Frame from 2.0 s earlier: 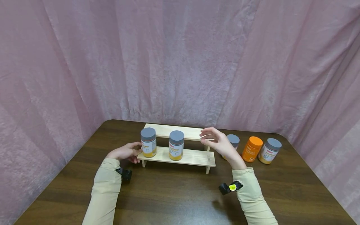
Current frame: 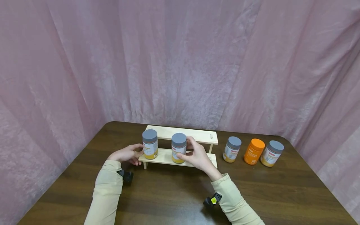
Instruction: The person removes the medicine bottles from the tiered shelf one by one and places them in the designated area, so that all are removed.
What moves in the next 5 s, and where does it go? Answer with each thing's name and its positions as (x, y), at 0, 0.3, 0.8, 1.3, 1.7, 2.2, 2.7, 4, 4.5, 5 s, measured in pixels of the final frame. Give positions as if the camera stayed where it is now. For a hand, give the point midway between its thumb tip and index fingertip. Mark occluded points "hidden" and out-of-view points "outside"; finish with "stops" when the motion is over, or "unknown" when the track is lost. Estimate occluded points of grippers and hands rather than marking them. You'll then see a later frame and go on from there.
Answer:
gray-capped medicine bottle with white and yellow label: (179, 148) (182, 147) (191, 146) (204, 144) (215, 145) (228, 146) (231, 158) (236, 164) stops
right hand: (177, 147) (181, 146) (189, 145) (203, 142) (214, 143) (227, 144) (233, 152) (236, 158) (234, 148) (229, 139)

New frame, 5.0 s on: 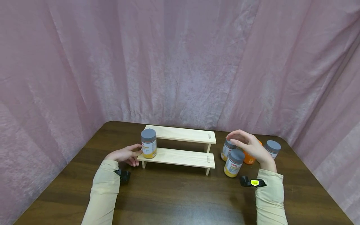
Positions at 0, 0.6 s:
right hand: (227, 138) (208, 136)

